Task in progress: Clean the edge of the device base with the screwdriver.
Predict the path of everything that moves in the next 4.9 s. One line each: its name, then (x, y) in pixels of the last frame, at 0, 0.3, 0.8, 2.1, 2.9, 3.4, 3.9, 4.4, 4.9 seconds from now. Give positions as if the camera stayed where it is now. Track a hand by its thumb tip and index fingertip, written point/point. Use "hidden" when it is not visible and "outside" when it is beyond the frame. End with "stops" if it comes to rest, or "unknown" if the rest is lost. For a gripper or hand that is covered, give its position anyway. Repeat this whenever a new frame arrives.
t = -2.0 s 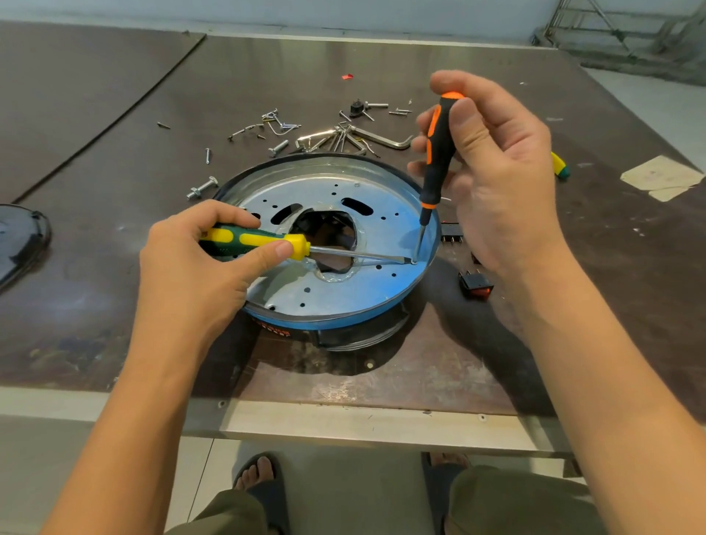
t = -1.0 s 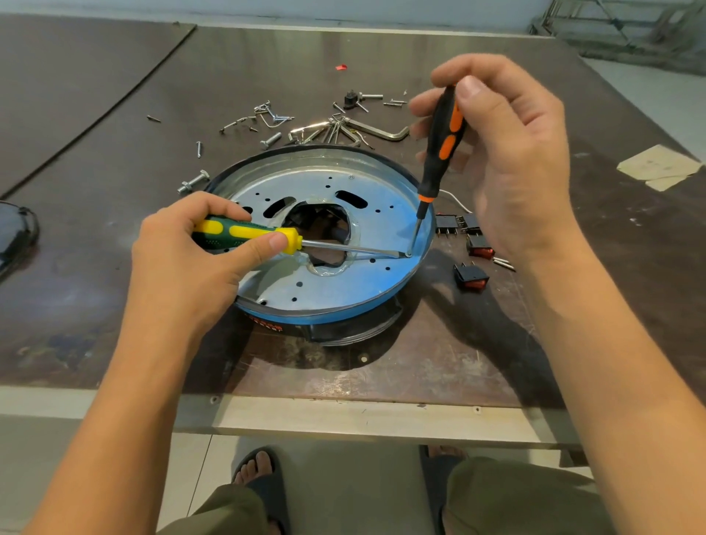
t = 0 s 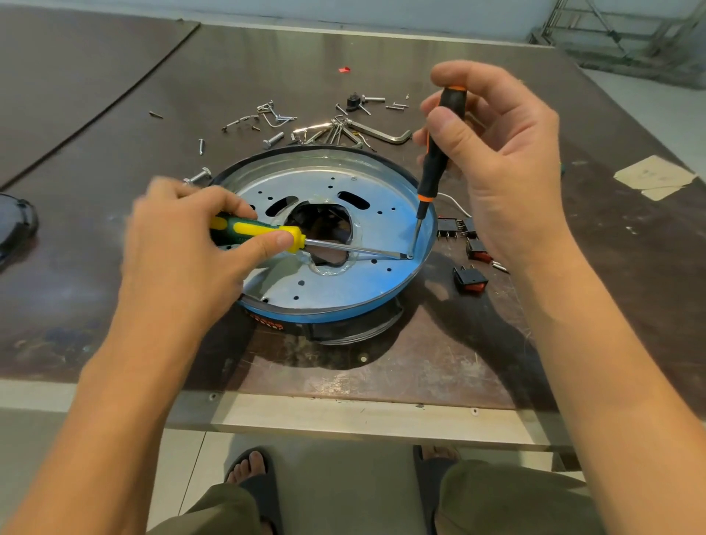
green and yellow screwdriver: (291, 238) (298, 241) (298, 239) (291, 240) (214, 238) stops
left hand: (296, 236)/(255, 222) (335, 254)/(321, 228) (325, 232)/(323, 236) (326, 238)/(331, 230) (364, 238)/(373, 223) (363, 235)/(384, 227) (359, 236)/(370, 236) (354, 232)/(372, 236) (350, 231)/(361, 238)
right hand: (430, 122)/(431, 83) (436, 120)/(433, 83) (428, 119)/(435, 78) (444, 101)/(433, 87) (467, 104)/(438, 87) (458, 106)/(444, 89) (447, 111)/(441, 87) (435, 113)/(433, 91) (459, 109)/(447, 73)

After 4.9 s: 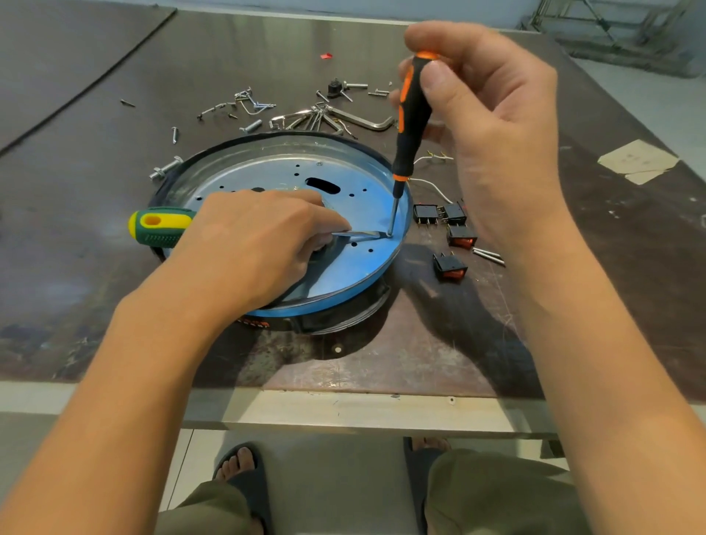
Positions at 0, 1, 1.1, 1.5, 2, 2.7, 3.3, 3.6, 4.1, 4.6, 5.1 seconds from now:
left hand: (321, 217)/(334, 224) (323, 217)/(345, 223) (326, 217)/(350, 220) (325, 218)/(344, 222) (323, 219)/(343, 223) (320, 219)/(340, 224) (320, 218)/(337, 225) (319, 221)/(335, 228) (320, 219)/(337, 225) (319, 219)/(336, 225) (324, 218)/(351, 215)
right hand: (427, 82)/(414, 44) (420, 74)/(417, 47) (446, 78)/(420, 46) (445, 75)/(422, 45) (412, 68)/(410, 52) (396, 72)/(400, 59) (432, 68)/(417, 37) (431, 84)/(419, 42) (430, 68)/(417, 44) (407, 77)/(411, 44) (440, 64)/(417, 44)

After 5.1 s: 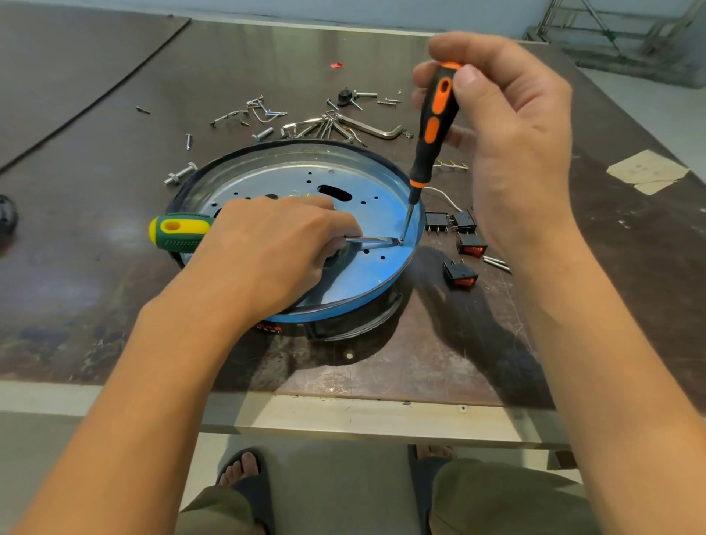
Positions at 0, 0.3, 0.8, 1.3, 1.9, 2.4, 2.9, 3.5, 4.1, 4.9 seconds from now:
right hand: (456, 78)/(434, 58) (446, 84)/(435, 53) (439, 77)/(425, 56) (432, 66)/(421, 60) (426, 93)/(440, 43) (439, 87)/(438, 55) (454, 87)/(434, 60) (424, 89)/(427, 64) (452, 84)/(438, 54) (462, 83)/(433, 61)

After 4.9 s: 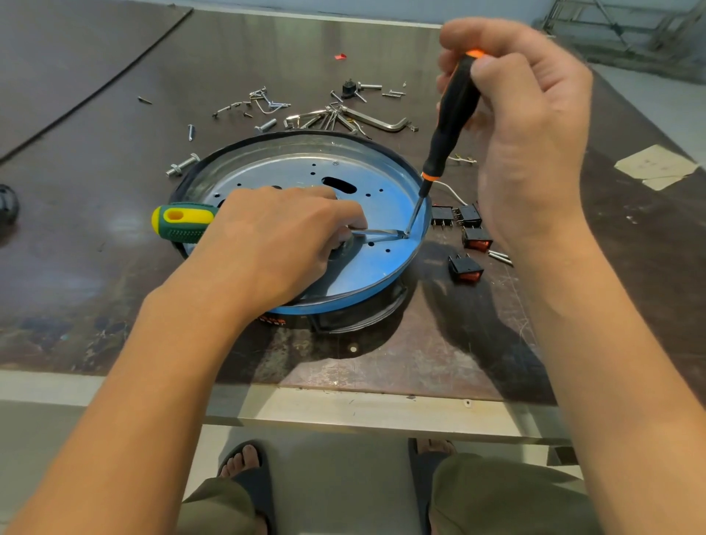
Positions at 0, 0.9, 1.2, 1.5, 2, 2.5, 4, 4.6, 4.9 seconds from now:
black and orange screwdriver: (445, 138) (433, 138) (433, 137) (436, 139) (441, 139) (429, 137) (427, 138) (427, 136) (431, 135)
right hand: (473, 70)/(444, 47) (456, 60)/(441, 41) (450, 73)/(441, 44) (440, 71)/(440, 43) (453, 76)/(455, 46) (436, 78)/(440, 50) (420, 90)/(427, 46) (436, 72)/(428, 41) (457, 70)/(433, 40)

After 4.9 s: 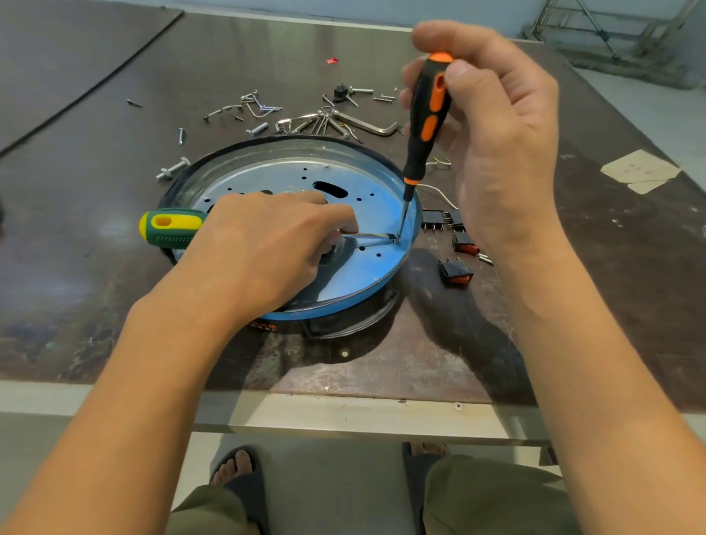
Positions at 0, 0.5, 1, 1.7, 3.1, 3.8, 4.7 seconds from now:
right hand: (444, 78)/(421, 48) (423, 73)/(419, 49) (415, 83)/(418, 46) (404, 86)/(416, 49) (442, 81)/(431, 48) (446, 71)/(427, 48) (428, 75)/(434, 51)

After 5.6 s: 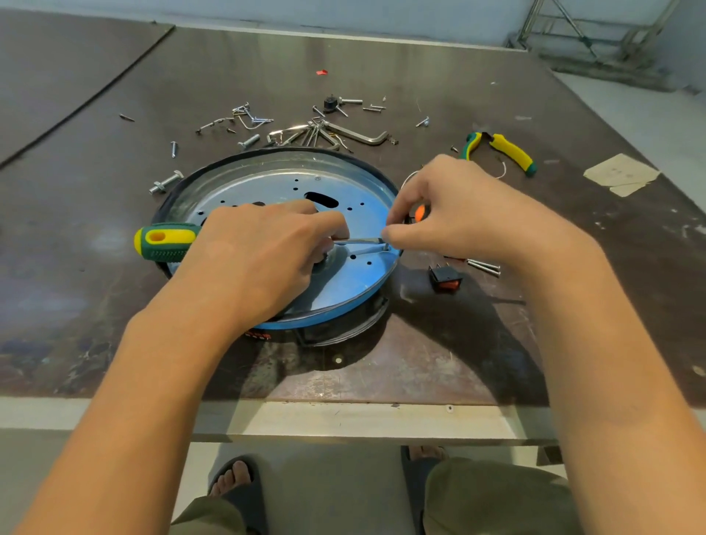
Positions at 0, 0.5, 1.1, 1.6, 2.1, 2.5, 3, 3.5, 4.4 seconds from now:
black and orange screwdriver: (420, 213) (404, 215) (503, 223) (470, 192) (401, 210) (415, 201) (429, 199) (419, 200) (403, 207)
green and yellow screwdriver: (175, 242) (176, 242) (176, 243) (177, 244) (146, 243) (152, 275) (138, 279) (137, 280) (147, 277)
round metal device base: (282, 237) (282, 237) (282, 237) (288, 235) (281, 231) (284, 234) (298, 250) (304, 242) (271, 240)
long silver screw: (386, 245) (427, 244) (468, 244) (475, 251) hidden hidden hidden hidden hidden
left hand: (325, 229)/(346, 223) (326, 232)/(342, 227) (343, 239)/(345, 228) (355, 260)/(356, 239) (309, 235)/(305, 245) (325, 259)/(323, 257) (285, 272)/(297, 277) (285, 252)/(323, 247) (355, 264)/(343, 232)
right hand: (384, 233)/(387, 238) (382, 239)/(387, 233) (478, 248)/(484, 251) (427, 186)/(429, 189) (395, 219)/(386, 206) (387, 201)/(382, 159) (407, 209)/(409, 199) (417, 219)/(412, 205) (391, 215)/(377, 212)

